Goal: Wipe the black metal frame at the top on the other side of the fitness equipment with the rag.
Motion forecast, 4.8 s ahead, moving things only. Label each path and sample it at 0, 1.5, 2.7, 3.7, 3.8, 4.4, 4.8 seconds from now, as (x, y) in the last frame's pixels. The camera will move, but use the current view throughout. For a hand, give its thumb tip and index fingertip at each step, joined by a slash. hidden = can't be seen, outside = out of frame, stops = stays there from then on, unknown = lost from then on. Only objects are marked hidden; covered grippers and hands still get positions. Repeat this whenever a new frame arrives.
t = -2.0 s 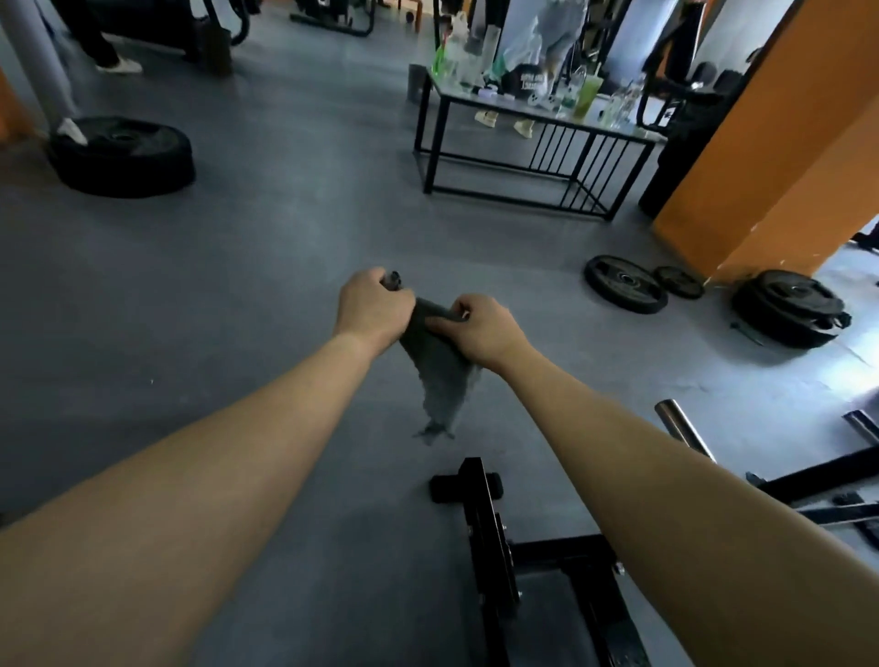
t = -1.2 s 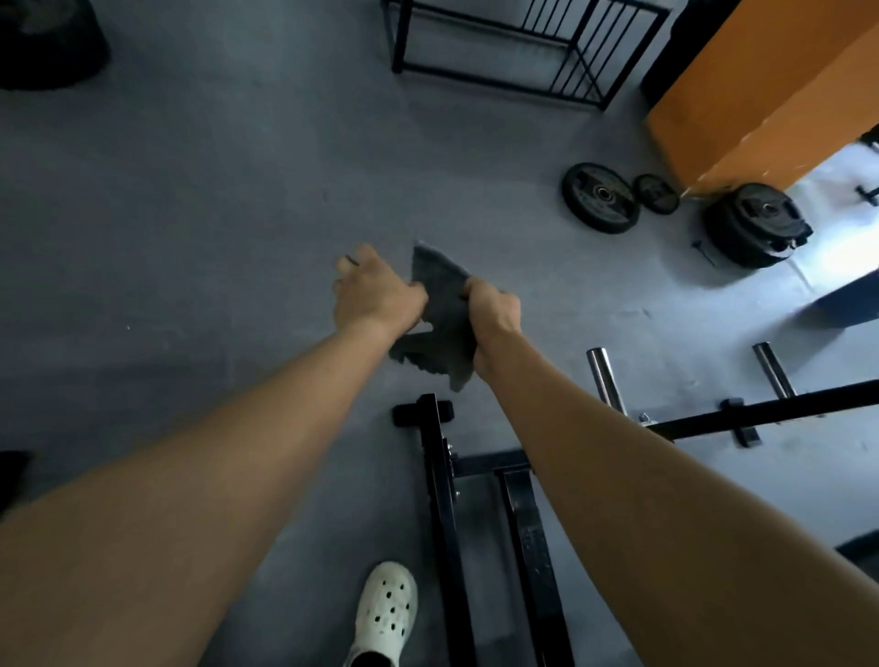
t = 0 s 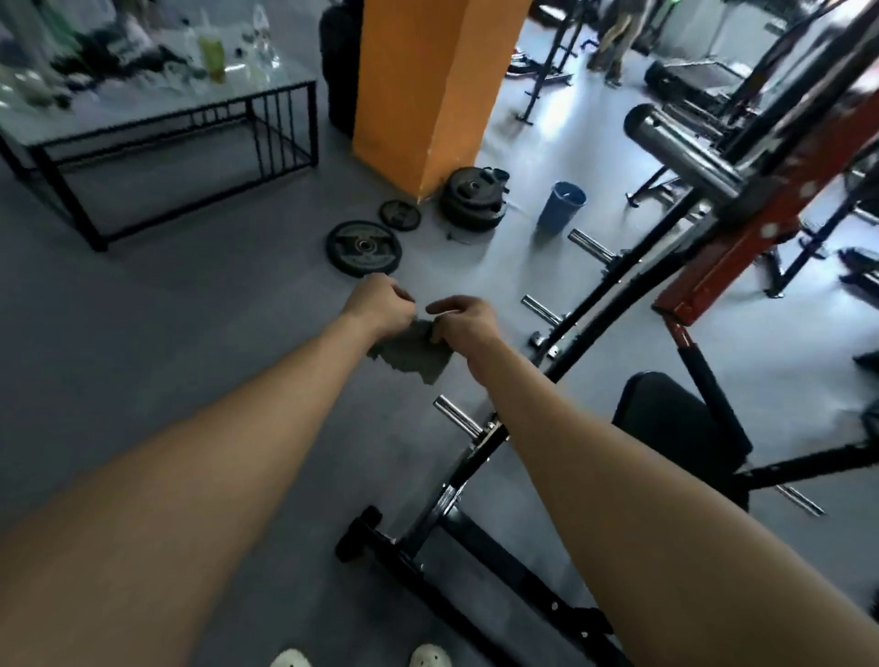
dark grey rag: (413, 349) (752, 153) (784, 163) (708, 177) (718, 177) (753, 191) (778, 160)
left hand: (406, 308)/(414, 307) (728, 137)/(718, 140) (744, 142)/(715, 145) (714, 141)/(687, 163) (712, 149)/(686, 167) (759, 167)/(739, 164) (772, 124)/(781, 129)
right hand: (445, 337)/(430, 314) (734, 179)/(746, 169) (763, 190)/(778, 176) (695, 189)/(689, 212) (715, 174)/(707, 212) (761, 182)/(763, 198) (763, 157)/(782, 166)

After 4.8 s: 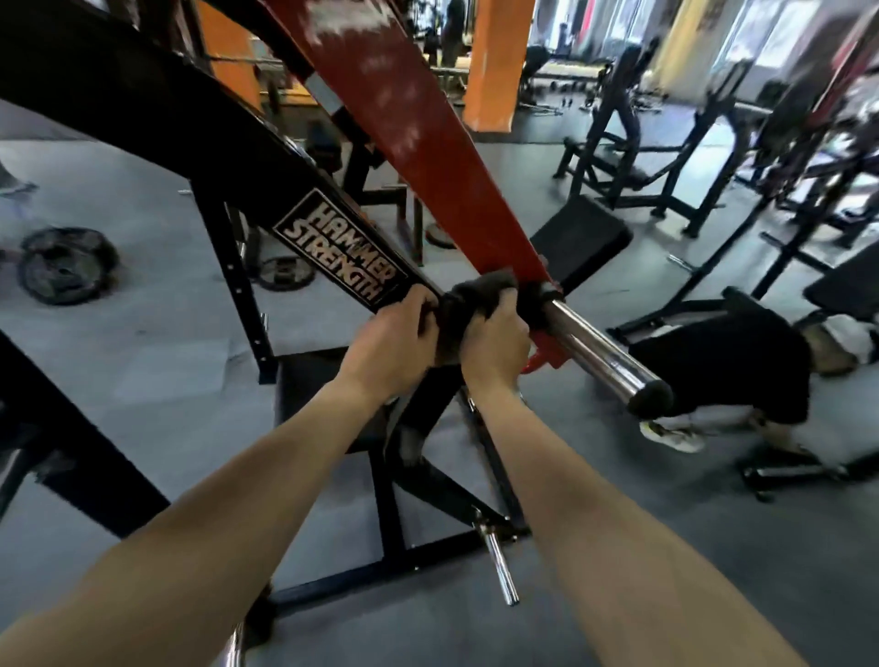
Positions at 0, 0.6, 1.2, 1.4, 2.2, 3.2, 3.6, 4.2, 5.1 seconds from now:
dark grey rag: (478, 298) (450, 315) (453, 329) (451, 323) (448, 324) outside outside outside outside
left hand: (432, 312)/(434, 302) (418, 292)/(431, 274) (412, 304)/(430, 274) (406, 316)/(431, 274) (432, 311)/(437, 286) outside outside outside outside
right hand: (485, 311)/(485, 294) (468, 301)/(468, 313) (478, 327)/(474, 326) (471, 307)/(472, 310) (473, 310)/(462, 312) outside outside outside outside

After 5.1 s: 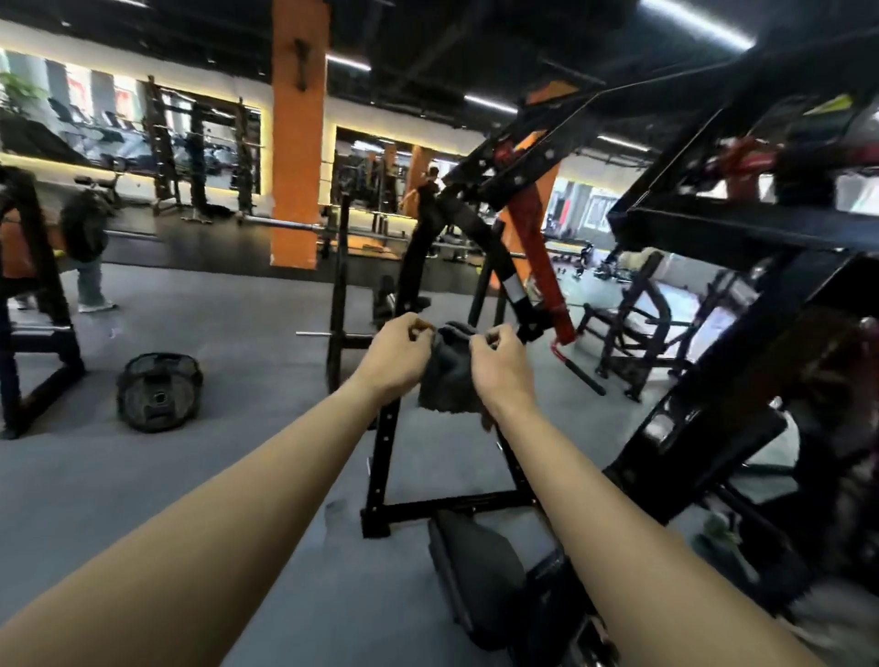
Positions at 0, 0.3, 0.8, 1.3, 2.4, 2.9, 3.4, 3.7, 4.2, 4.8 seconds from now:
dark grey rag: (450, 369) (474, 318) (579, 225) (672, 168) (709, 136) (712, 138) (709, 136) (713, 140) (681, 169) (700, 145)
left hand: (426, 330)/(434, 341) (470, 271)/(470, 272) (571, 203)/(582, 207) (658, 143)/(658, 149) (664, 148)/(675, 160) stops
right hand: (479, 336)/(481, 347) (494, 278)/(496, 285) (598, 209)/(593, 191) (667, 173)/(674, 173) (709, 132)/(712, 139) (707, 131)/(715, 141) (699, 140)/(711, 147) (704, 136)/(708, 140) (686, 164)/(688, 164) (703, 134)/(709, 135)

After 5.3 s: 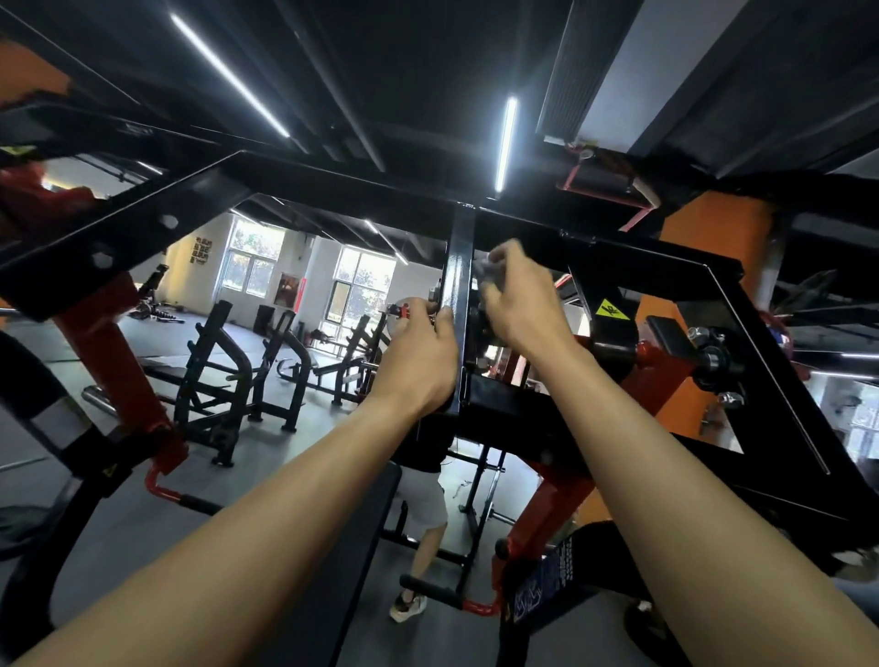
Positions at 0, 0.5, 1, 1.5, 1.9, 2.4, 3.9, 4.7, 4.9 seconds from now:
dark grey rag: (488, 275) (484, 297) (479, 306) (515, 348) (682, 386) (730, 347) (755, 373) (743, 380) (745, 389)
left hand: (444, 306)/(439, 315) (446, 303)/(440, 313) (447, 304)/(439, 320) (492, 333)/(485, 314) (610, 363)/(604, 347) (711, 358)/(692, 338) (698, 364)/(688, 343) stops
right hand: (491, 275)/(490, 263) (493, 280)/(478, 286) (495, 305)/(468, 291) (533, 349)/(508, 334) (694, 382)/(673, 362) (748, 369)/(729, 332) (753, 378)/(749, 357) (745, 380)/(754, 376) (751, 388)/(758, 387)

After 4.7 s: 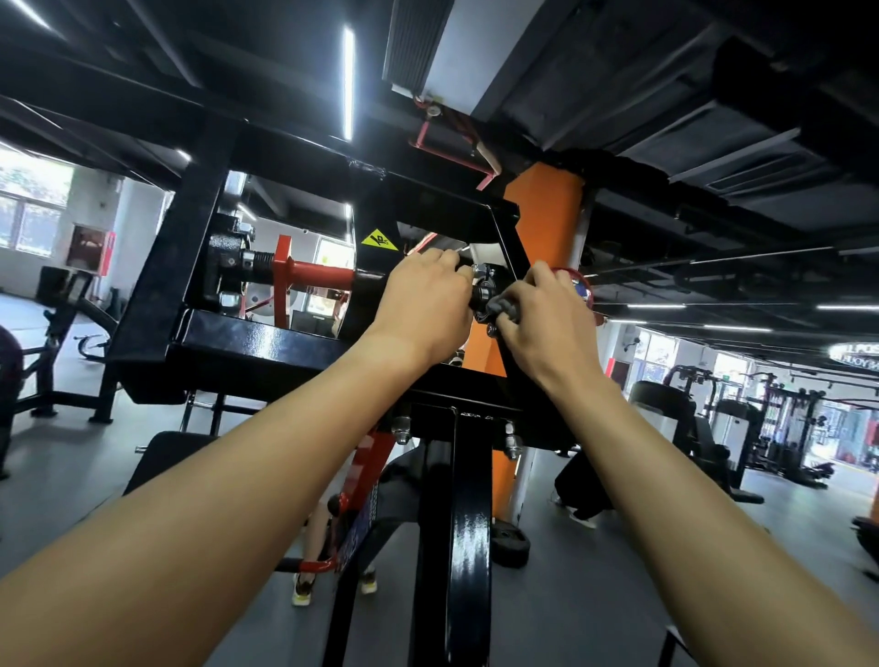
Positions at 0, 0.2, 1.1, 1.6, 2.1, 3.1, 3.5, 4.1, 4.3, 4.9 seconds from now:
dark grey rag: (501, 309) (503, 318) (503, 279) (498, 321) (514, 338) (509, 486) (508, 468) (499, 464) (509, 447) (516, 435)
left hand: (464, 294)/(458, 275) (463, 297)/(458, 276) (464, 300)/(458, 281) (465, 325)/(465, 320) (468, 344)/(456, 350) (462, 397)/(461, 359) (461, 396)/(457, 355) (461, 397)/(457, 358) (467, 394)/(459, 355) (411, 414)/(444, 359)
right hand: (502, 310)/(511, 306) (506, 316)/(513, 315) (510, 287)/(509, 282) (503, 321)/(500, 317) (520, 335)/(499, 330) (503, 465)/(498, 444) (505, 464)/(503, 439) (500, 469)/(486, 447) (518, 455)/(505, 428) (516, 426)/(508, 410)

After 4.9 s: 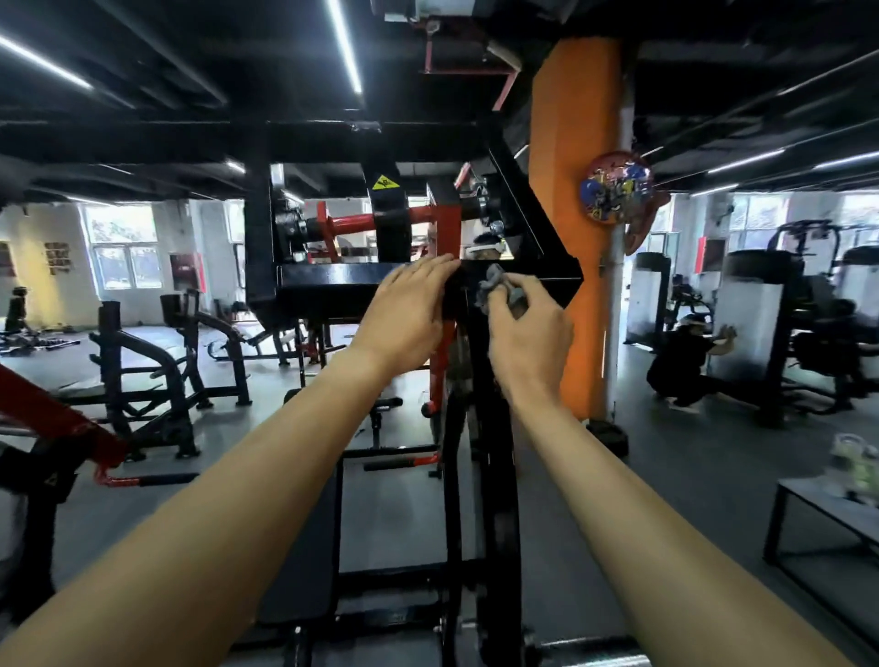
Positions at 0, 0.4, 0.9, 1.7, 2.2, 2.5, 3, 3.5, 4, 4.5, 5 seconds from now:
dark grey rag: (499, 290) (433, 298) (420, 331) (396, 295) (401, 310) (401, 300) (376, 370) (250, 437) (65, 473) outside outside
left hand: (429, 296)/(446, 254) (379, 302)/(395, 257) (372, 308)/(391, 258) (379, 310)/(391, 260) (373, 303)/(386, 257) (378, 311)/(389, 258) (367, 314)/(394, 256) (266, 358)/(293, 346) (56, 396)/(30, 397) outside outside
right hand: (494, 283)/(492, 275) (442, 306)/(442, 300) (435, 325)/(442, 314) (405, 291)/(409, 286) (404, 314)/(407, 309) (412, 298)/(416, 290) (399, 311)/(401, 306) (291, 347)/(276, 356) (104, 413)/(142, 378) outside outside

